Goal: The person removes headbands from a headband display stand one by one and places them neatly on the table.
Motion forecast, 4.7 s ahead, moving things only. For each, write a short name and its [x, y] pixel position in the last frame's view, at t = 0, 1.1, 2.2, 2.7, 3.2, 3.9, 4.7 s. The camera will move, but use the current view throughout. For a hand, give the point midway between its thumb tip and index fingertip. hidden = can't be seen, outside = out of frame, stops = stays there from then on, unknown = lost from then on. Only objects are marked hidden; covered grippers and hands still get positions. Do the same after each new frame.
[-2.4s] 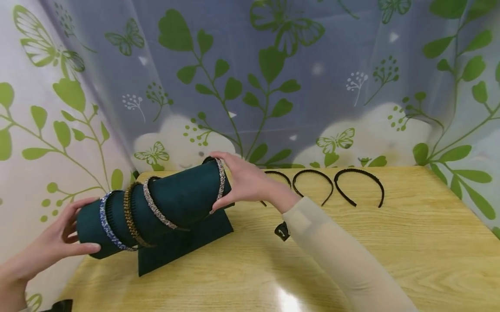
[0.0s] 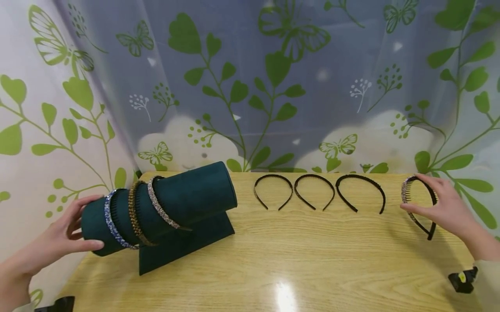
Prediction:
silver rhinestone headband: [407, 192] [395, 212] [396, 213] [391, 196] [386, 189] stops
right hand: [400, 186] [390, 202] [431, 232] [422, 215] [420, 209] [387, 188] [261, 180]

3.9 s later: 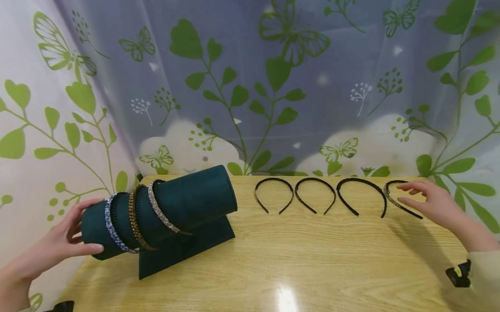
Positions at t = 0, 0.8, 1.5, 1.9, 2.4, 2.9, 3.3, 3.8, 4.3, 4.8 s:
pale rhinestone toothed headband: [157, 210] [157, 210] [157, 210] [159, 209] [166, 208] [187, 201] [206, 194] [218, 188] [227, 182] [253, 183]
right hand: [389, 191] [261, 183] [162, 202] [152, 208] [163, 208] [182, 198] [200, 191] [210, 187] [218, 179] [244, 182]

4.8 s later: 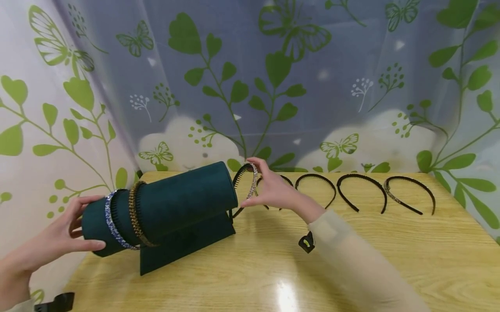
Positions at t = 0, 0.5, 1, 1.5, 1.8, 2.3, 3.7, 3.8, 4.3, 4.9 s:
pale rhinestone toothed headband: [254, 180] [298, 198] [279, 217] [266, 232] [265, 234] [268, 233] [269, 215] [270, 216] [275, 213] [275, 213]
right hand: [245, 179] [287, 196] [278, 213] [268, 227] [266, 232] [283, 220] [292, 232] [292, 232] [269, 198] [202, 179]

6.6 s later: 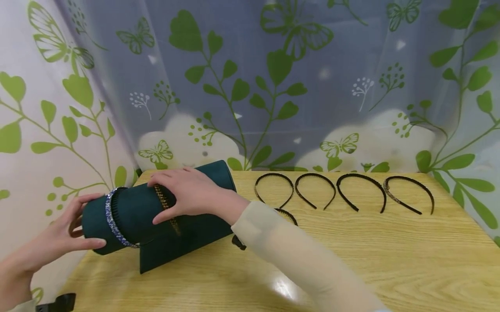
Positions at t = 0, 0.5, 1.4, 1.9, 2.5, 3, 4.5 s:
gold beaded headband: [166, 206] [201, 194] [211, 189] [219, 184] [239, 182] [271, 186] [316, 228]
right hand: [156, 201] [192, 190] [210, 186] [215, 176] [235, 175] [266, 179] [312, 222]

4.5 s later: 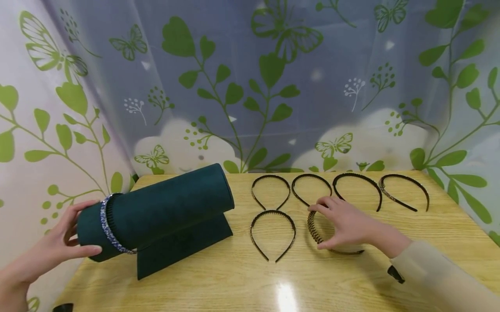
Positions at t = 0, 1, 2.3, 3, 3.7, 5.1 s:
gold beaded headband: [313, 229] [311, 234] [314, 219] [318, 214] stops
right hand: [309, 223] [311, 225] [340, 229] [342, 232] [341, 229] [188, 185]

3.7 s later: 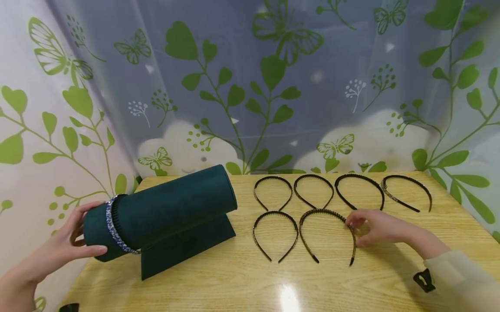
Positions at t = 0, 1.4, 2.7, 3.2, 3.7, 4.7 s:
blue rhinestone headband: [112, 230] [112, 230] [118, 230] [132, 223] [172, 211] [209, 193]
right hand: [344, 230] [191, 185] [120, 223] [134, 220] [171, 206] [206, 187]

